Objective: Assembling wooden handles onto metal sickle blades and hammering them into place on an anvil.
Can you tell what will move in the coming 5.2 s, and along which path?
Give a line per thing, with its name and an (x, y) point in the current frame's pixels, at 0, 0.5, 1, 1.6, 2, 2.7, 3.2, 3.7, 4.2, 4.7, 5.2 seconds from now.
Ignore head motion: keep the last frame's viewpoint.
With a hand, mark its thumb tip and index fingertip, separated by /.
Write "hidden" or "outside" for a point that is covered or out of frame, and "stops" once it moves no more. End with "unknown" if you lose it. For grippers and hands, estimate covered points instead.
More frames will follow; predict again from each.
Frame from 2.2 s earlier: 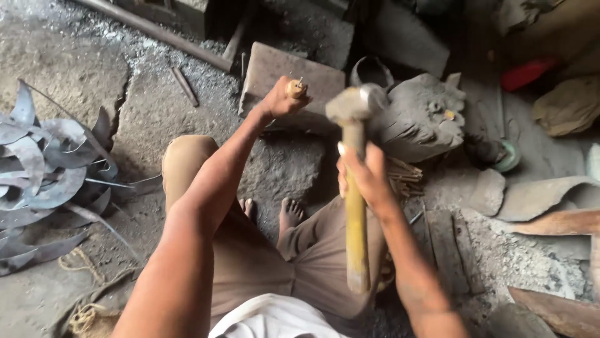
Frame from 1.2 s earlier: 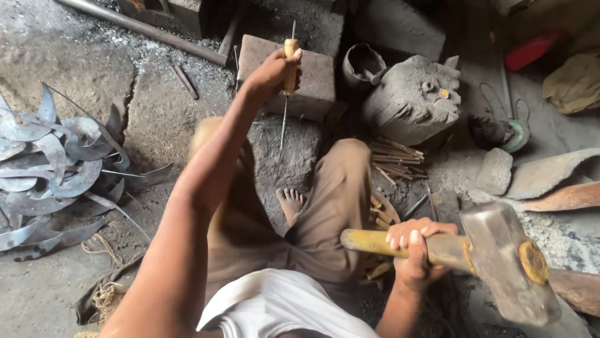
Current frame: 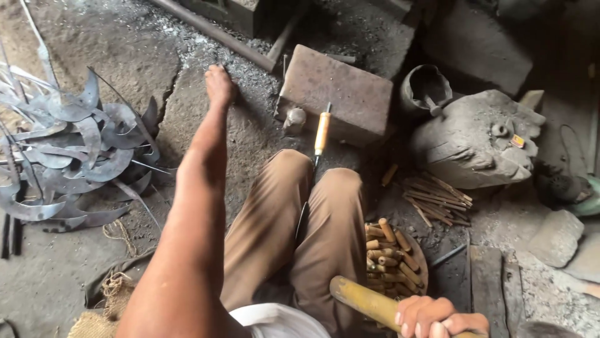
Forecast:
yellow-handled hammer: (422, 321) (460, 304) (460, 315) (504, 300) (376, 136) (428, 228) (435, 148) (362, 142) (573, 249) (409, 205) (363, 206)
sickle with wooden handle: (317, 160) (317, 160) (317, 160) (317, 160) (317, 160) (331, 148) (330, 150) (318, 145) (319, 159) (320, 149) (308, 149)
small metal chisel: (219, 75) (315, 72) (335, 81) (342, 87) (341, 88) (227, 74) stops
left hand: (226, 76)/(218, 70) (321, 73)/(324, 69) (341, 86)/(332, 81) (345, 95)/(334, 88) (347, 92)/(341, 86) (350, 131)/(334, 127) (335, 136)/(331, 133) (341, 123)/(332, 126) (346, 143)/(343, 143) (344, 141)/(343, 139) (335, 128)/(333, 125)
right hand: (439, 324)/(450, 322) (392, 287)/(406, 281) (390, 290)/(404, 286) (452, 273)/(470, 266) (369, 148)/(373, 150) (390, 249)/(401, 245) (392, 163)/(400, 167) (350, 149)/(354, 151) (551, 206)/(578, 208) (371, 223)/(382, 222) (340, 216)/(350, 212)

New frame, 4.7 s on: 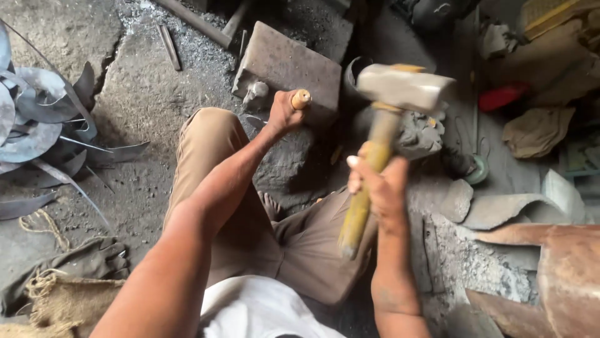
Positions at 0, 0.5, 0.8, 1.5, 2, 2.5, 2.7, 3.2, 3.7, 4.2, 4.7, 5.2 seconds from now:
yellow-handled hammer: (380, 143) (334, 159) (422, 130) (332, 93) (347, 75) (327, 83) (309, 104) (332, 104) (338, 103) (345, 95) (327, 93) (358, 71)
sickle with wooden handle: (292, 109) (281, 108) (281, 94) (269, 115) (272, 118) (273, 116) (272, 116) (267, 115) (278, 66) (299, 85) (296, 86) (296, 77)
left hand: (307, 108)/(306, 107) (299, 96)/(296, 94) (291, 89)/(280, 90) (278, 91)/(276, 107) (279, 97)/(278, 108) (279, 94)/(275, 106) (280, 90)/(277, 104) (284, 86)/(277, 89) (265, 67)/(264, 67) (292, 117)/(295, 122) (293, 108)/(291, 124) (293, 98)/(289, 113)
right hand: (349, 163)/(358, 161) (315, 170)/(323, 166) (387, 142)/(390, 136) (314, 94)/(318, 98) (332, 74)/(334, 83) (312, 92)/(321, 97) (298, 109)/(305, 113) (322, 108)/(328, 110) (328, 106)/(335, 107) (346, 91)/(342, 105) (333, 86)/(337, 98) (348, 81)/(340, 96)

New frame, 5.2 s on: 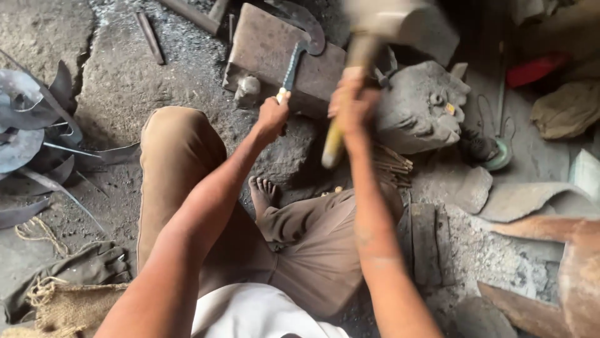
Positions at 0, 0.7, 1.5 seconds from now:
yellow-handled hammer: (357, 66) (320, 100) (476, 72)
sickle with wooden handle: (292, 68) (291, 74) (295, 107)
left hand: (288, 92)/(285, 108) (287, 89)/(280, 102) (292, 128)/(297, 147)
right hand: (346, 78)/(338, 94) (312, 98)/(313, 117) (430, 84)/(399, 95)

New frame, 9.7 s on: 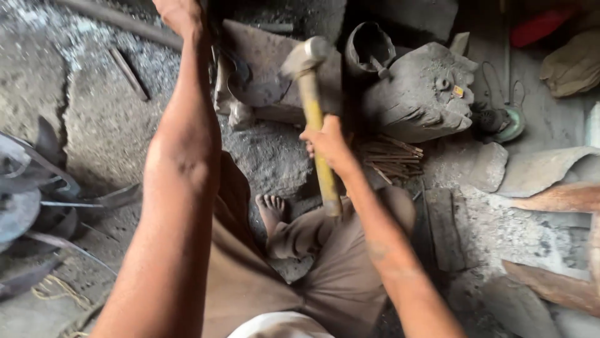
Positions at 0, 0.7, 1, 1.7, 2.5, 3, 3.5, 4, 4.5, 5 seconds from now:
yellow-handled hammer: (314, 113) (351, 91) (347, 84) (330, 95) (409, 88) (361, 97) (326, 115) (326, 124) (316, 122) (332, 115)
sickle with wooden handle: hidden (218, 76) (212, 70) (203, 53) (218, 69) (217, 58) (216, 45) (215, 31) (203, 44) (252, 115)
right hand: (310, 128)/(321, 123) (327, 125)/(332, 130) (332, 111)/(343, 105) (317, 125)/(323, 126) (362, 97)/(364, 103) (339, 113)/(344, 116) (315, 139)/(323, 137) (318, 140)/(327, 140) (307, 136)/(315, 138) (335, 109)/(323, 121)

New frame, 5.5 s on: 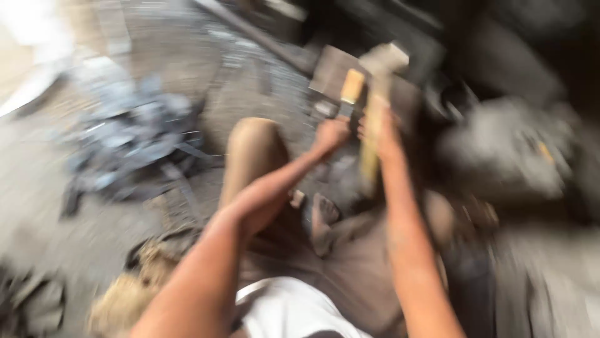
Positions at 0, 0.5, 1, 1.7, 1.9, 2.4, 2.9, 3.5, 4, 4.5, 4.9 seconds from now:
yellow-handled hammer: (377, 108) (382, 97) stops
sickle with wooden handle: (343, 115) (257, 87) hidden hidden hidden hidden hidden hidden hidden hidden hidden
bare curved sickle blade: hidden hidden hidden hidden hidden hidden hidden (134, 134) (202, 120) (400, 154) (413, 141)
left hand: (341, 130)/(340, 133) (266, 100)/(255, 93) outside (169, 152)/(166, 158) (185, 139)/(182, 147) (167, 138)/(180, 146) (145, 112)/(152, 116) (151, 140)/(150, 147) (201, 130)/(208, 132) (351, 179)/(352, 166) (346, 159)/(341, 158)
right hand: (386, 103)/(366, 113) (372, 90)/(380, 92) (380, 92)/(394, 92) (374, 84)/(384, 91) (372, 85)/(382, 93) (367, 87)/(377, 96) (370, 92)/(381, 101) (375, 98)/(389, 107) (335, 113)/(323, 96) (427, 126)/(434, 143) (464, 111)/(441, 110)

